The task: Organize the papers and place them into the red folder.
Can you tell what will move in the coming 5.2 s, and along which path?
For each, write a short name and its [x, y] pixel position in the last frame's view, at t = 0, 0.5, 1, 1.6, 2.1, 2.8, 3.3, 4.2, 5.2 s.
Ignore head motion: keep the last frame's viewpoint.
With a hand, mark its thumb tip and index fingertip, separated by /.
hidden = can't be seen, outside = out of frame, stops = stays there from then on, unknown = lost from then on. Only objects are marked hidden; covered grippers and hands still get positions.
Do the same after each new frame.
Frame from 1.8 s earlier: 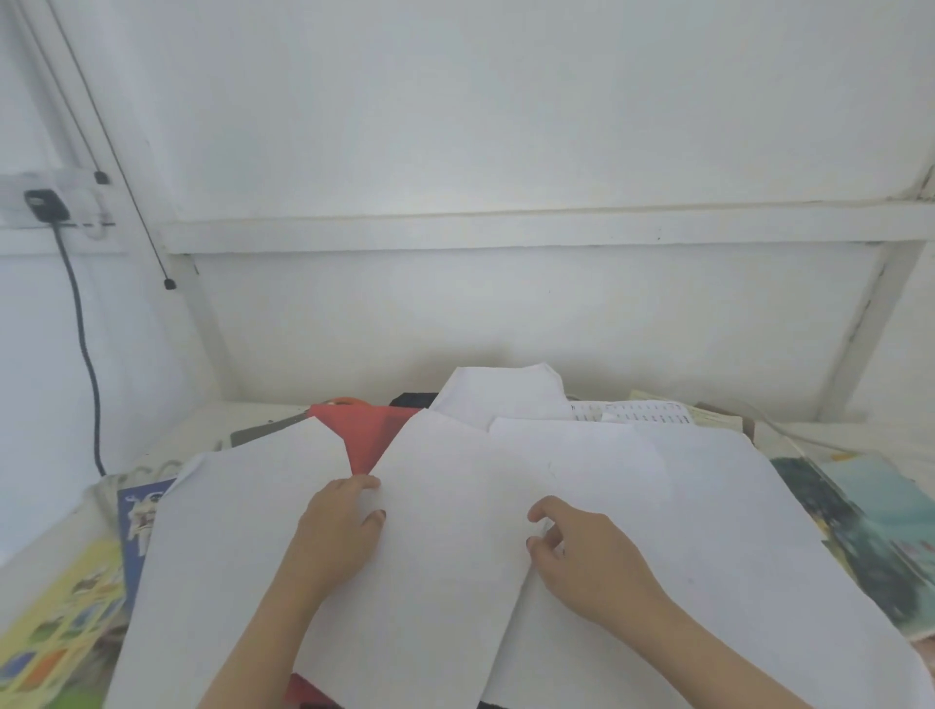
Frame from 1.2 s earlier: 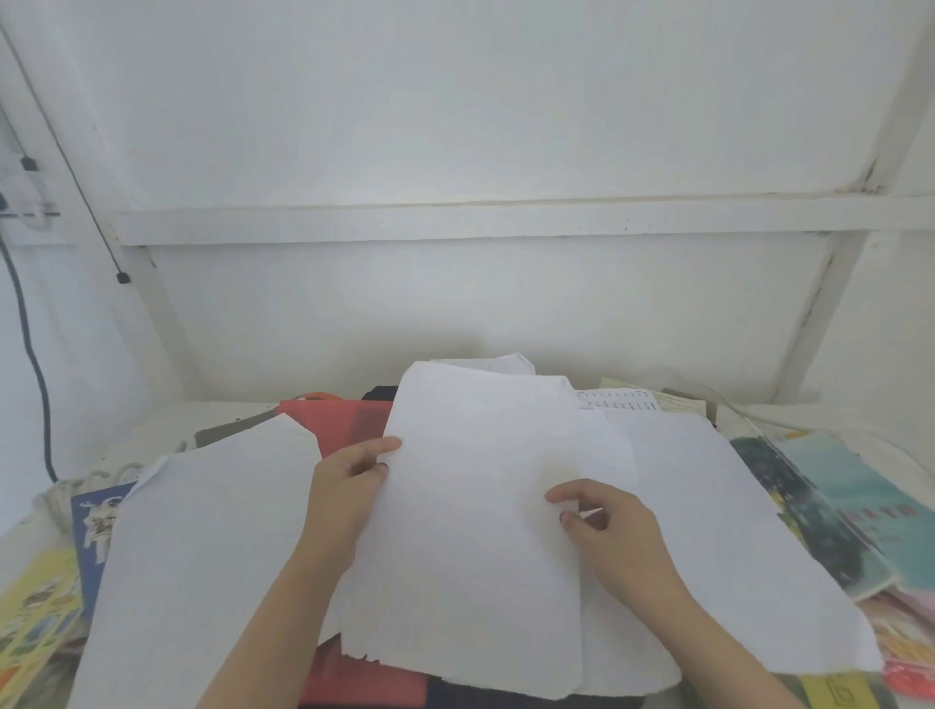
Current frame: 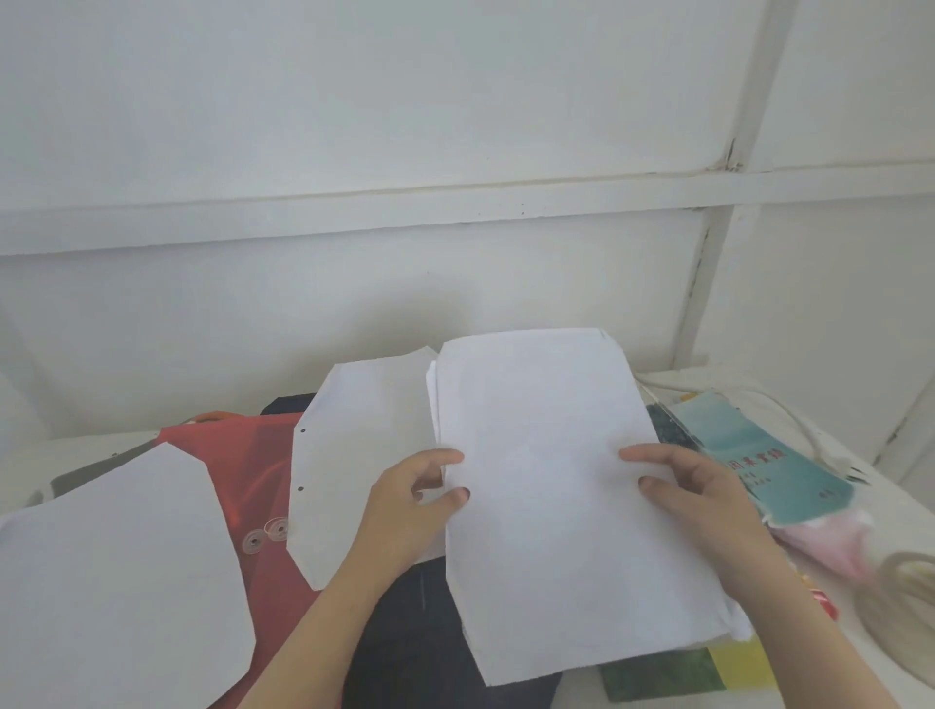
blank white paper sheet: [562, 497] [612, 533] [608, 534] [602, 492] [499, 444] [402, 479] [388, 454] [110, 630] [88, 589]
left hand: [462, 484]/[469, 456] [521, 503]/[526, 467] [520, 497]/[525, 465] [521, 496]/[522, 461] [420, 433]/[423, 405] [320, 500]/[328, 462] [317, 498]/[319, 462] outside outside
right hand: [642, 485]/[618, 459] [690, 519]/[668, 491] [684, 526]/[661, 501] [686, 489]/[652, 454] [575, 427]/[558, 394] [478, 458]/[461, 440] [472, 463]/[430, 438] [224, 561]/[182, 557] [200, 540]/[175, 528]

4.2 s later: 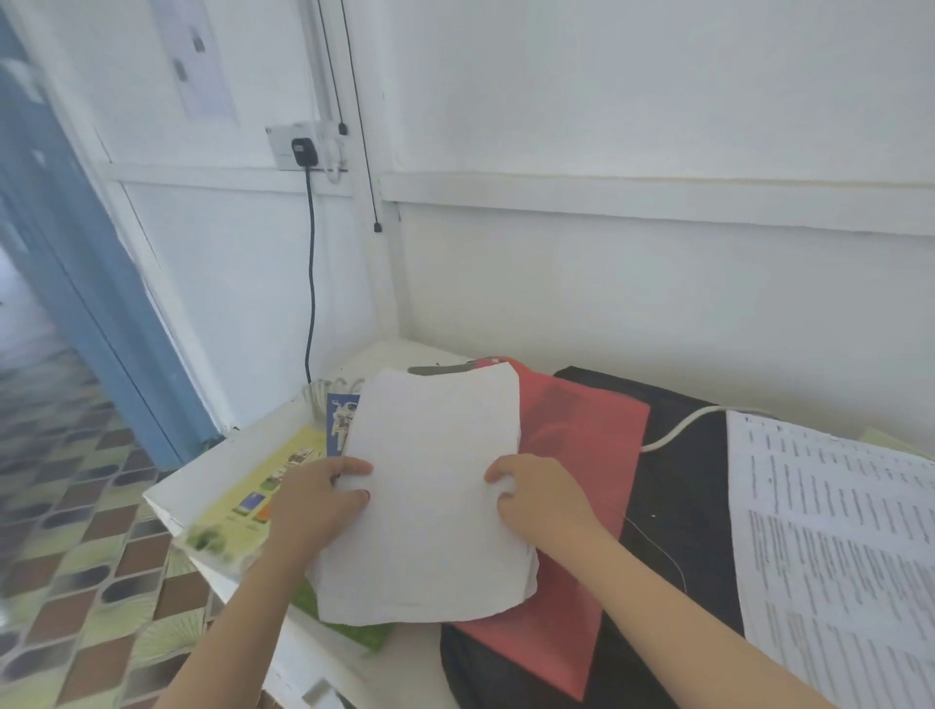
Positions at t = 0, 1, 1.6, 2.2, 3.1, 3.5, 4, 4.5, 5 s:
blank white paper sheet: [434, 493] [445, 460] [577, 353] [629, 370] [620, 416] [622, 421] [628, 504] [756, 546] outside
red plastic folder: [555, 512] [555, 512] [555, 512] [555, 512] [555, 512] [555, 512] [555, 512] [485, 522] [500, 540]
left hand: [366, 491]/[375, 463] [375, 434]/[390, 421] [487, 411]/[528, 363] [537, 420]/[571, 410] [555, 478]/[571, 467] [558, 480]/[567, 443] [552, 542]/[555, 472] [576, 604]/[520, 524] [638, 685]/[643, 658]
right hand: [515, 487]/[484, 466] [509, 462]/[498, 444] [664, 386]/[642, 362] [692, 428]/[665, 403] [661, 470]/[648, 453] [675, 469]/[666, 432] [683, 534]/[685, 480] [809, 584]/[822, 525] outside

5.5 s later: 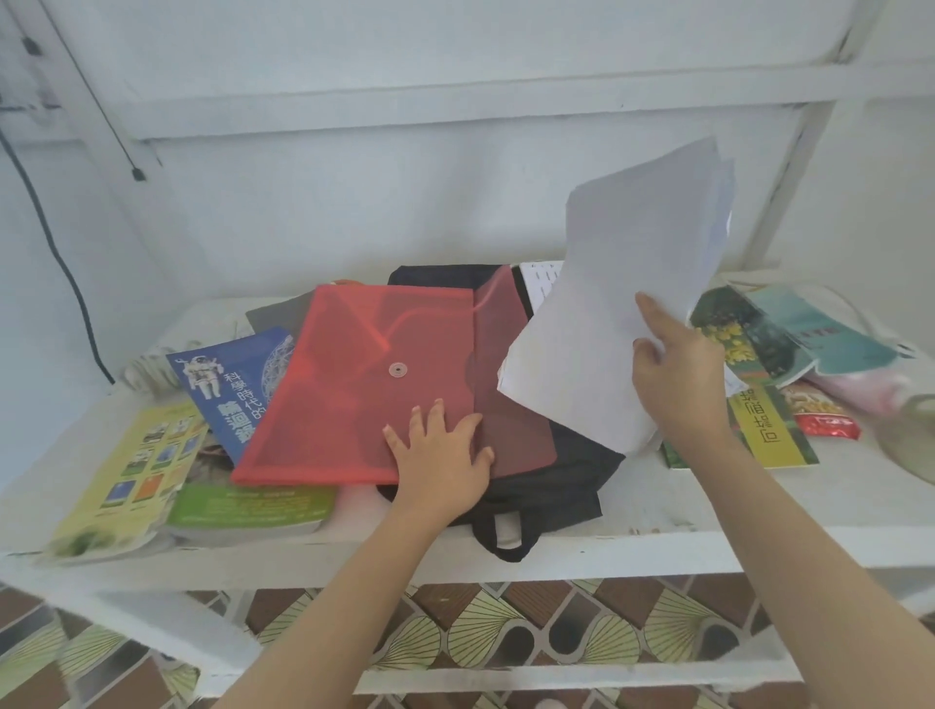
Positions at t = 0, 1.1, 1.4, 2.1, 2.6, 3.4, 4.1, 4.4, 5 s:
blank white paper sheet: [621, 300] [605, 294] [600, 341] [556, 327] [511, 354] [481, 367] [460, 356] [440, 355] hidden
red plastic folder: [383, 387] [405, 367] [411, 361] [419, 359] [409, 365] [433, 355] [463, 350] [457, 347] [468, 363]
left hand: [487, 443]/[477, 408] [488, 437]/[408, 357] [484, 422]/[413, 348] [498, 437]/[435, 350] [508, 440]/[445, 354] [536, 438]/[473, 348] [558, 456]/[499, 343] [560, 457]/[503, 343] [538, 326]/[500, 321]
right hand: [651, 342]/[643, 294] [646, 306]/[637, 267] [639, 318]/[618, 289] [591, 312]/[570, 287] [550, 344]/[529, 315] [545, 355]/[514, 330] [526, 362]/[510, 338] [512, 362]/[495, 338] [634, 319]/[619, 316]

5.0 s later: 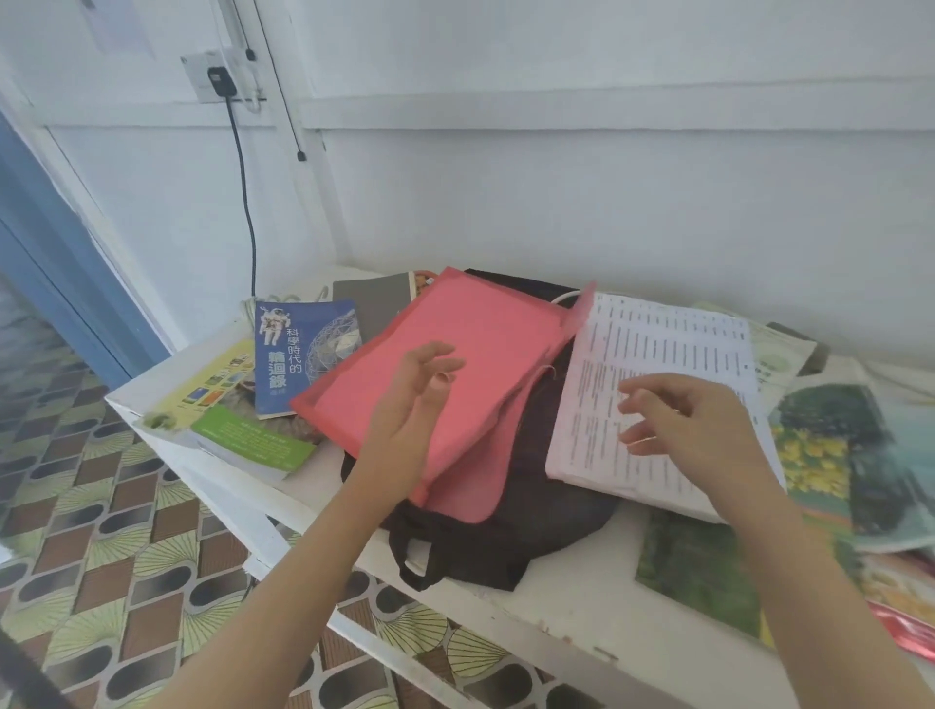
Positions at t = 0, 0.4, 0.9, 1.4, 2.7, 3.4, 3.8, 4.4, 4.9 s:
stack of printed papers: [660, 395] [660, 395] [677, 415] [696, 423] [637, 405] [657, 423] [674, 447] [677, 484] [596, 419]
red plastic folder: [438, 376] [438, 376] [438, 376] [438, 376] [426, 381] [435, 389] [442, 380] [446, 359] [452, 362]
left hand: [459, 364]/[456, 348] [566, 465]/[561, 418] [549, 448]/[552, 419] [568, 434]/[576, 395] [399, 383]/[407, 375] [495, 490]/[470, 478] [499, 477]/[445, 378] [491, 474]/[458, 363] [479, 504]/[460, 373]
right hand: [638, 390]/[620, 381] [710, 445]/[718, 422] [740, 420]/[720, 402] [768, 444]/[751, 405] [702, 418]/[697, 366] [713, 434]/[691, 395] [730, 464]/[704, 417] [744, 468]/[679, 418] [655, 417]/[634, 380]

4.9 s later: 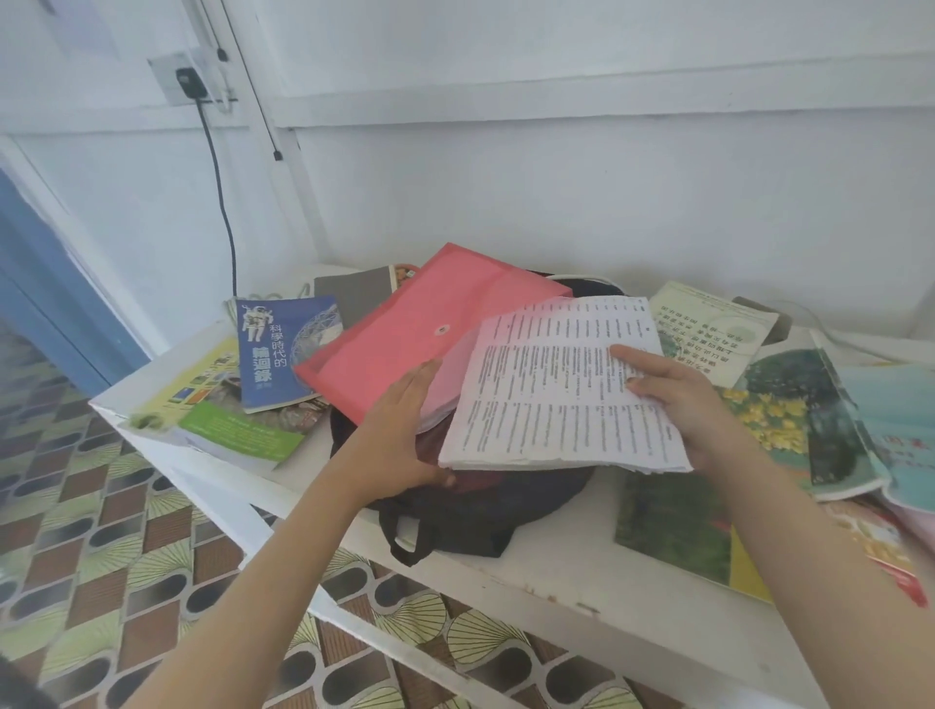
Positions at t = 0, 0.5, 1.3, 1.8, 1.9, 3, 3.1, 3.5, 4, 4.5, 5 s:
stack of printed papers: [562, 380] [521, 386] [489, 376] [473, 371] [470, 371] [444, 366] [442, 364] [425, 353] [415, 342] [383, 356] [371, 357]
red plastic folder: [431, 344] [436, 346] [452, 355] [446, 353] [443, 353] [448, 366] [446, 364] [435, 357] [425, 355] [391, 367] [383, 369]
left hand: [463, 478]/[439, 354] [475, 483]/[457, 358] [488, 497]/[470, 368] [485, 505]/[470, 379] [484, 504]/[469, 380] [362, 407]/[409, 425] [353, 403]/[398, 425] [420, 408]/[430, 379] [414, 430]/[443, 373] [337, 434]/[387, 395] [361, 408]/[389, 376]
right hand: [626, 386]/[606, 353] [561, 396]/[553, 361] [517, 403]/[506, 374] [497, 406]/[505, 361] [495, 411]/[502, 362] [518, 411]/[528, 353] [499, 407]/[504, 354] [480, 389]/[485, 371] [483, 370]/[486, 370] [440, 354]/[434, 358] [390, 367]/[389, 368]

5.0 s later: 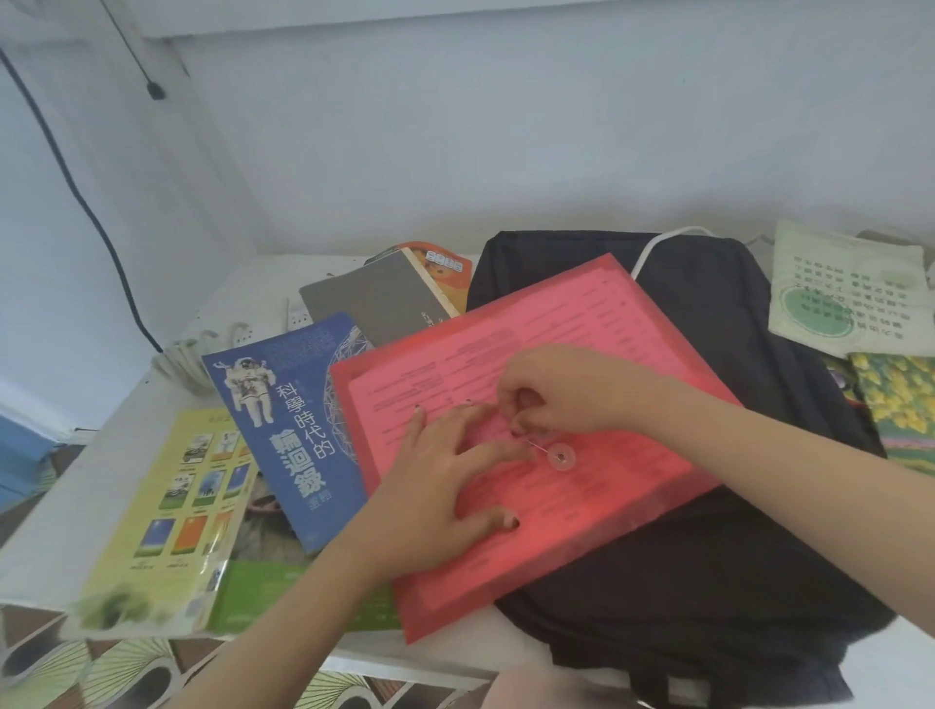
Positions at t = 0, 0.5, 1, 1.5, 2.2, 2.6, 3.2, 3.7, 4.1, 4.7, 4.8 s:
left hand: [524, 510]/[536, 443] [515, 509]/[542, 437] [516, 509]/[546, 437] [519, 510]/[540, 434] [524, 521]/[477, 377] [520, 517]/[505, 404] stops
right hand: [514, 421]/[515, 423] [527, 407]/[528, 400] [576, 420]/[565, 421] [617, 503]/[621, 508] [518, 434]/[519, 433] [538, 406]/[548, 399] [628, 508]/[620, 508] [517, 415]/[515, 414] [555, 407]/[550, 411] [539, 428]/[558, 432] [531, 425]/[552, 432]

